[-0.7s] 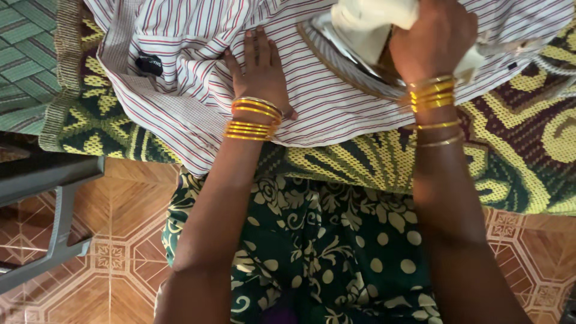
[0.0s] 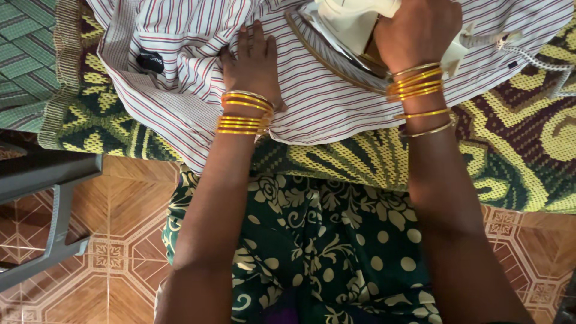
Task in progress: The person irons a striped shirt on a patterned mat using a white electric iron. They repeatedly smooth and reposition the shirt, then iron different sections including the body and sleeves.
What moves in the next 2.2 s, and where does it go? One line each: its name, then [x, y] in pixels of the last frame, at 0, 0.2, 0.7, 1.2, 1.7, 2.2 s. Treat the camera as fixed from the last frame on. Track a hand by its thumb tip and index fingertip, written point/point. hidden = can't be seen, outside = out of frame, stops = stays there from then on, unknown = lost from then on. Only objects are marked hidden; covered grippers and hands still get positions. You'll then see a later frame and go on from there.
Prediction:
white electric iron: [369, 39] [368, 40] [357, 37] [349, 37] [341, 40] [348, 55]
striped shirt: [297, 74] [293, 74] [290, 72] [285, 72] stops
left hand: [280, 104]/[266, 33] [262, 56]/[255, 26] [239, 79]/[248, 31] [238, 88]/[228, 11] [244, 94]/[233, 14] [246, 95]/[234, 16]
right hand: [397, 15]/[400, 0] [395, 16]/[392, 2] [382, 13]/[385, 1] [371, 14]/[372, 4] [360, 17]/[357, 8] [369, 34]/[355, 20]

